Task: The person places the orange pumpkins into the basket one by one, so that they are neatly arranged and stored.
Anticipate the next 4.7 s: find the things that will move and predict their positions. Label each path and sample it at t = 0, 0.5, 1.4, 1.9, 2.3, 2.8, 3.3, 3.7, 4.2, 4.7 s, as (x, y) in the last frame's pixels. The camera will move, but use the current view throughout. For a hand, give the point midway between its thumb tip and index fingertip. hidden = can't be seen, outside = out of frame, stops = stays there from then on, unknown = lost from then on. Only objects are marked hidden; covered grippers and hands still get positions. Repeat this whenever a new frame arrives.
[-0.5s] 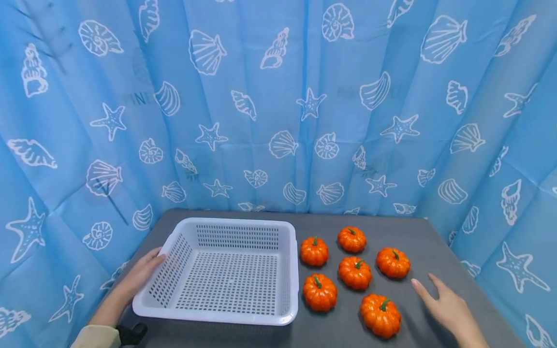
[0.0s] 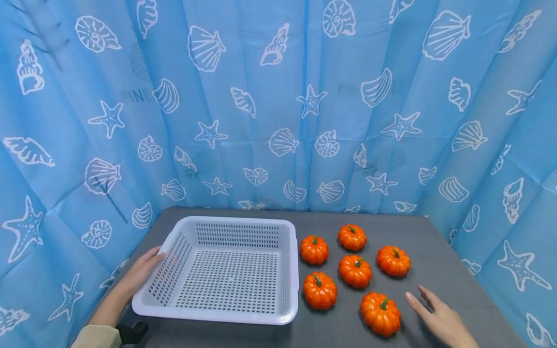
small orange pumpkin: (380, 314) (380, 314) (377, 312) (377, 311) (378, 311) (378, 310) (380, 308) (385, 301) (384, 284) (375, 263)
right hand: (421, 295) (404, 303) (384, 305) (384, 311) (382, 311) (382, 310) (384, 309) (389, 301) (389, 282) (379, 262)

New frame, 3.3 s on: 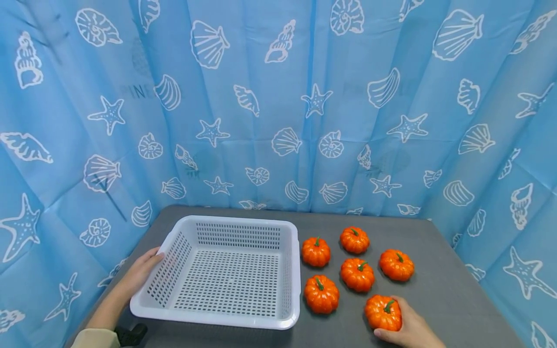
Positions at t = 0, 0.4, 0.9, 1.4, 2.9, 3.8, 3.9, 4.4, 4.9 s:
small orange pumpkin: (384, 314) (389, 307) (388, 289) (380, 268) (329, 217) (281, 201) (278, 201) (257, 204) (240, 212)
right hand: (387, 314) (392, 307) (393, 287) (383, 266) (332, 216) (284, 204) (280, 203) (259, 205) (242, 215)

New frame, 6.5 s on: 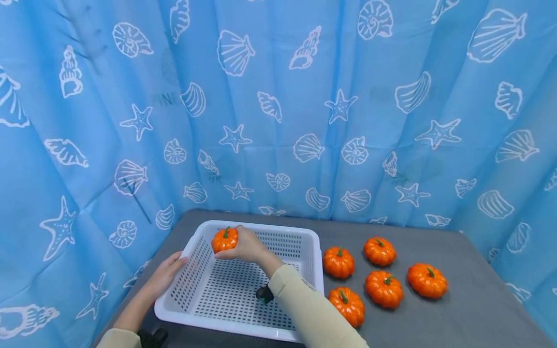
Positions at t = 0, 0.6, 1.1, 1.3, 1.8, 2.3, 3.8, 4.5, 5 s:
small orange pumpkin: (225, 242) (221, 246) (218, 250) (217, 253) (217, 258) (217, 260) stops
right hand: (228, 244) (223, 248) (220, 252) (220, 254) (220, 260) (221, 261) (226, 249) (249, 215) (287, 197)

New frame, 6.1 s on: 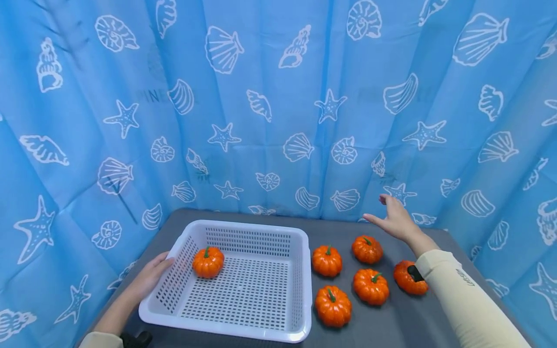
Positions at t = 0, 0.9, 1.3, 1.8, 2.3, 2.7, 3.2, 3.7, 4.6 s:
small orange pumpkin: (411, 277) (411, 277) (411, 277) (411, 277) (411, 277) (410, 277) (408, 276) (408, 275) (404, 251)
right hand: (378, 205) (442, 244) (449, 264) (438, 272) (426, 273) (419, 273) (417, 274) (417, 272) (411, 249)

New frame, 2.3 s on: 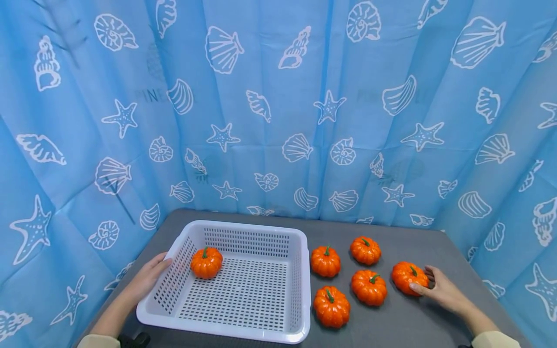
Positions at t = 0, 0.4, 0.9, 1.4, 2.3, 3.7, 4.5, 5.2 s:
small orange pumpkin: (410, 278) (409, 278) (407, 277) (406, 275) (403, 252) (329, 215) (290, 205) (247, 212)
right hand: (424, 274) (417, 274) (415, 274) (414, 273) (409, 250) (334, 214) (292, 207) (250, 214)

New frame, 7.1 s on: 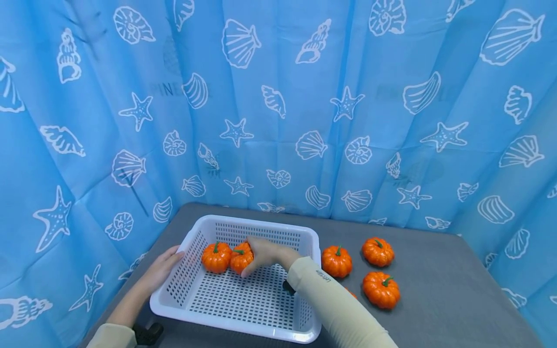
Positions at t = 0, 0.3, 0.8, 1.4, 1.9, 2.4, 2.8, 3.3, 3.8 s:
right hand: (246, 260) (247, 259) (248, 260) (248, 263) (250, 266) (253, 264) (257, 256) (263, 240) (277, 222)

